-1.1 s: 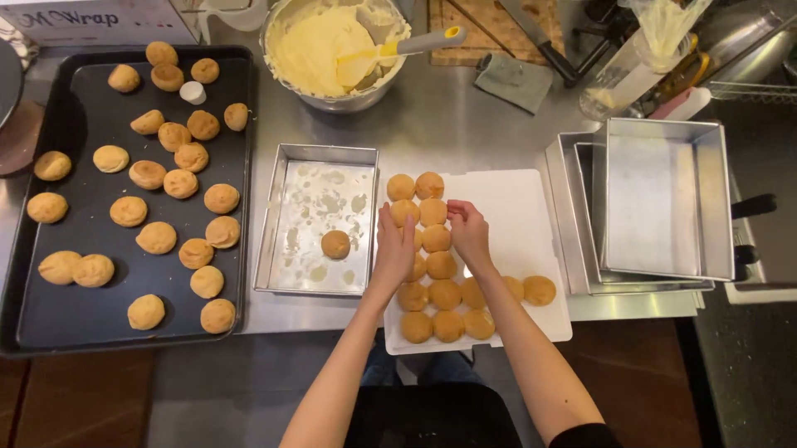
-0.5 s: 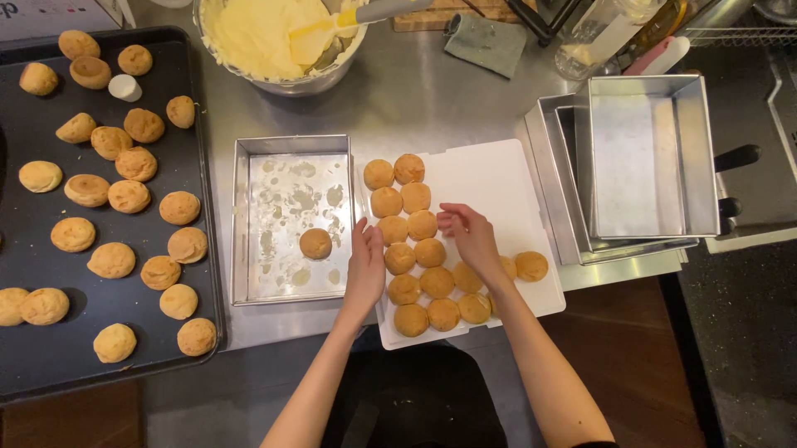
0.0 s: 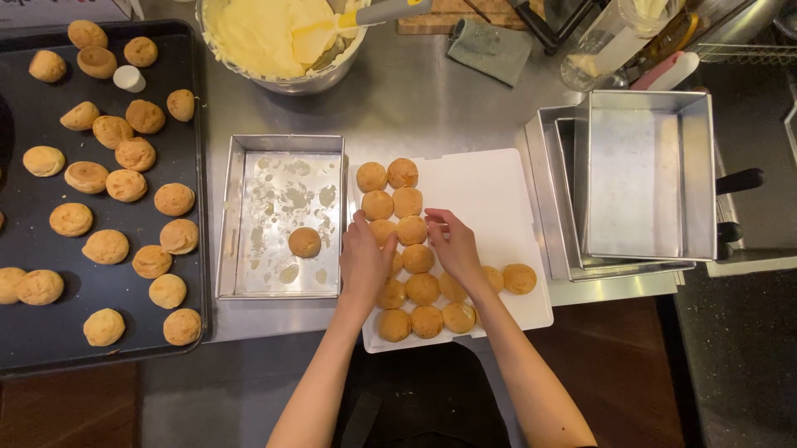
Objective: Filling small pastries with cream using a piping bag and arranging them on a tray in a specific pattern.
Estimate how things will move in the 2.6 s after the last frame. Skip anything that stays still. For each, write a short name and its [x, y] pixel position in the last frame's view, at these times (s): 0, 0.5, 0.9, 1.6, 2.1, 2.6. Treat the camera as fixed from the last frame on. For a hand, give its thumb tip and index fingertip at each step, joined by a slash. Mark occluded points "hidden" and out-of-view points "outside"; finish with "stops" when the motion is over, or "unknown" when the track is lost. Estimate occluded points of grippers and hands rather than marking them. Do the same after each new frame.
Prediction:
left hand: [391, 236]/[362, 215] [380, 222]/[356, 213] [379, 263]/[360, 246] [390, 269]/[363, 248] [386, 246]/[362, 222] [393, 238]/[367, 216]
right hand: [432, 225]/[426, 211] [436, 226]/[426, 216] [429, 253]/[428, 244] [435, 257]/[428, 250] [422, 242]/[428, 219] [408, 241]/[423, 215]

